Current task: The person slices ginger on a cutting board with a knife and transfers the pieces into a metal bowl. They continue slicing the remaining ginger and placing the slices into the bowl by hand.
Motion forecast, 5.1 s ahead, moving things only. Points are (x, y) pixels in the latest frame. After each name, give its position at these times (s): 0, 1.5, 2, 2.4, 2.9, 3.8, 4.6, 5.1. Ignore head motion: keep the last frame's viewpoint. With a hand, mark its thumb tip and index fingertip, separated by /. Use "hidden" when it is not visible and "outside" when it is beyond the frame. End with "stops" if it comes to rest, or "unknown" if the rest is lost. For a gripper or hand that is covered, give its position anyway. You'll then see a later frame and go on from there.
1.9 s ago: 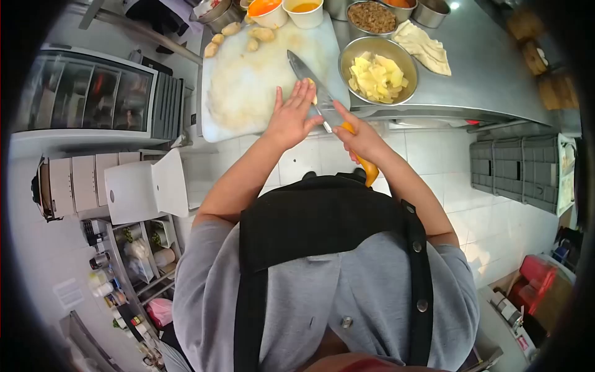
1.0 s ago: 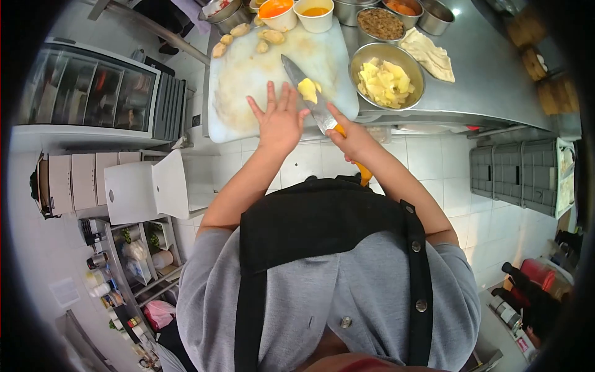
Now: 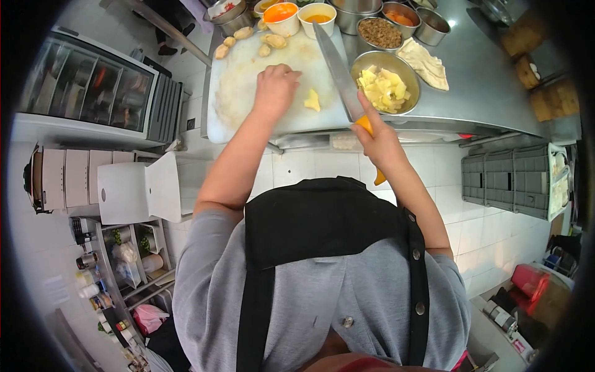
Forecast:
large knife with orange handle: (352, 100) (349, 115) (352, 113) (347, 123) (348, 129) (351, 134) (338, 128) (350, 132)
flat yellow ginger slice: (312, 100) (295, 95) (300, 98) (304, 101) (310, 101) stops
left hand: (296, 83)/(298, 74) (292, 101)/(282, 92) (287, 88)/(288, 84) (295, 109)/(296, 104) (303, 109)/(304, 96) (310, 127)/(307, 103) unknown
right hand: (355, 130)/(361, 95) (362, 151)/(362, 116) (362, 145)/(362, 112) (357, 148)/(355, 117) (359, 151)/(355, 126) (363, 159)/(360, 131) (348, 151)/(347, 123) (362, 158)/(360, 131)

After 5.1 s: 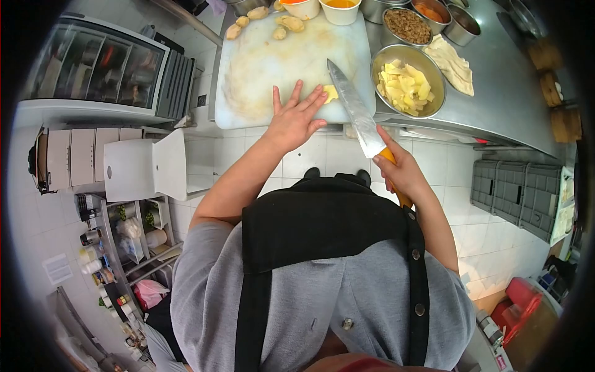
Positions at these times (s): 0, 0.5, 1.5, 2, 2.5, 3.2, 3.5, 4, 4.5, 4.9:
large knife with orange handle: (366, 131) (360, 127) (350, 124) (349, 128) (340, 112) (327, 109) (306, 113) (390, 82) (455, 107) (461, 108)
flat yellow ginger slice: (329, 93) (328, 95) (328, 96) (327, 96) (320, 95) (320, 95) (320, 95) (325, 90) (359, 82) (399, 80)
right hand: (376, 161)/(377, 130) (367, 151)/(369, 121) (356, 149)/(359, 119) (359, 152)/(360, 122) (346, 136)/(349, 107) (331, 131)/(335, 102) (316, 138)/(317, 101) (382, 122)/(400, 88) (441, 143)/(459, 122) (446, 145)/(461, 123)

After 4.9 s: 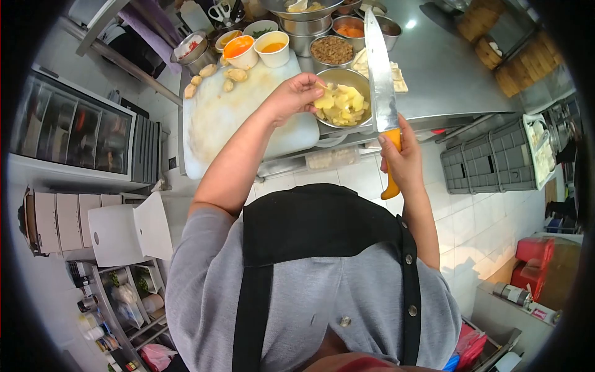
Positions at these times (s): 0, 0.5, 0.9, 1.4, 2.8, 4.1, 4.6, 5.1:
large knife with orange handle: (385, 102) (380, 101) (371, 102) (329, 118) (299, 148) (281, 146) (286, 145) (302, 128)
flat yellow ginger slice: (324, 99) (338, 82) (328, 84) (277, 109) (265, 134) (268, 132) (261, 122) (272, 125)
left hand: (323, 90)/(323, 87) (335, 78)/(334, 73) (320, 81)/(318, 75) (278, 108)/(273, 105) (261, 140)/(248, 138) (264, 139)/(250, 138) (259, 124)/(247, 113) (275, 132)/(262, 121)
right hand: (381, 137)/(391, 115) (377, 135)/(386, 114) (369, 135)/(377, 113) (336, 150)/(340, 124) (312, 165)/(307, 141) (287, 163)/(285, 138) (296, 162)/(292, 133) (310, 154)/(310, 120)

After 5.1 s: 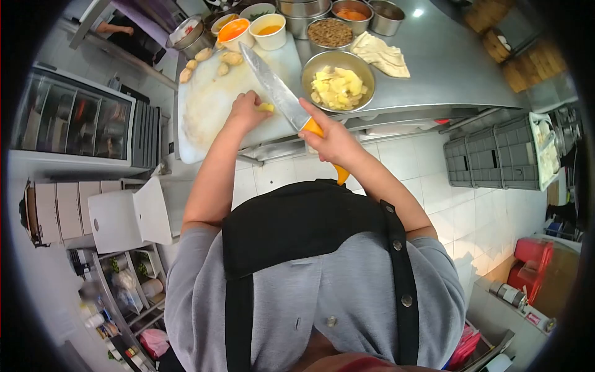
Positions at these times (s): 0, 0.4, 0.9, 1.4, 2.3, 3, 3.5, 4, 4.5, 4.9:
large knife with orange handle: (294, 112) (344, 71) (340, 84) (284, 107) (262, 128) (268, 123) (272, 127) (263, 124) (261, 133) (266, 130)
flat yellow ginger slice: (266, 108) (320, 73) hidden hidden hidden hidden hidden hidden hidden hidden
small ginger knob: (223, 69) (223, 69) (218, 68) (218, 94) (227, 114) (227, 119) (230, 116) stops
left hand: (269, 116)/(257, 104) (318, 73)/(315, 70) (231, 66)/(221, 60) (229, 96)/(224, 93) (230, 119)/(224, 115) (225, 123)/(228, 113) (234, 119)/(229, 120) (232, 109)/(226, 108) (232, 106)/(226, 109) (226, 102)/(227, 107)
right hand: (302, 138)/(303, 103) (348, 107)/(357, 71) (351, 127)/(358, 87) (301, 137)/(304, 122) (282, 147)/(274, 123) (288, 147)/(281, 121) (293, 153)/(287, 129) (281, 148)/(272, 122) (287, 160)/(270, 133) (289, 157)/(276, 129)

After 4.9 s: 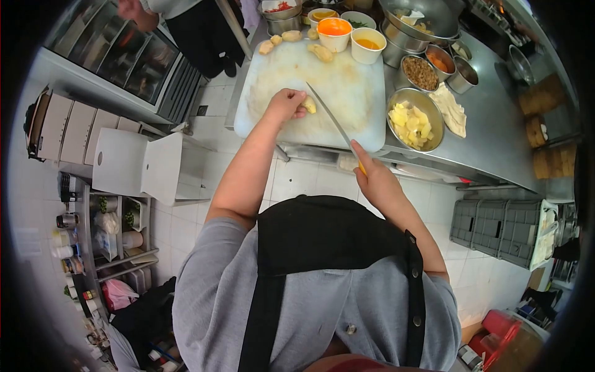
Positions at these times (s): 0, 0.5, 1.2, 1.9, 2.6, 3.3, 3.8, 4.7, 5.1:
large knife with orange handle: (346, 139) (344, 139) (340, 143) (333, 131) (326, 126) (338, 143) (323, 122) (372, 138) (373, 140)
small cut ginger piece: hidden hidden hidden hidden hidden hidden hidden (316, 97) (404, 101)
left hand: (307, 93)/(303, 97) (309, 108)/(301, 95) (304, 100)/(297, 97) (304, 100)/(297, 100) (305, 100)/(296, 99) (305, 100)/(296, 99) (305, 99)/(296, 99) (314, 105)/(307, 89) (407, 98)/(407, 82)
right hand: (358, 172)/(356, 142) (357, 171)/(353, 141) (355, 175)/(350, 144) (345, 161)/(340, 131) (339, 154)/(332, 125) (354, 180)/(349, 148) (336, 151)/(330, 122) (375, 168)/(380, 140) (376, 170)/(382, 141)

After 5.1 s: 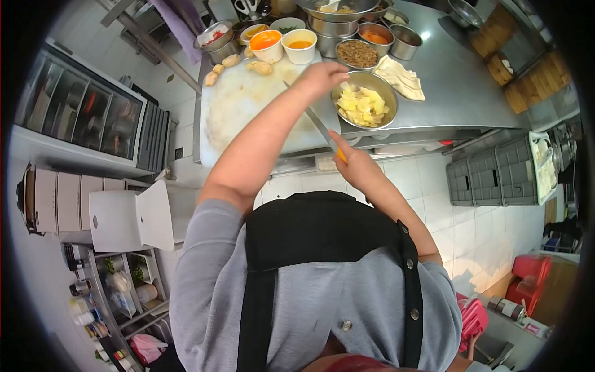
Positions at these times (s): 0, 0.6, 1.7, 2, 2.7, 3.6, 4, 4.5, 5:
large knife with orange handle: (324, 132) (309, 130) (284, 131) (272, 122) (277, 126) (274, 124) stops
left hand: (345, 81)/(342, 66) (262, 127)/(255, 119) stops
right hand: (337, 160)/(333, 131) (326, 156)/(317, 128) (310, 156)/(293, 131) (301, 145)/(282, 123) (305, 149)/(284, 125) (301, 147)/(282, 124) (297, 142)/(278, 119) (300, 147)/(281, 123) (299, 147)/(281, 123)

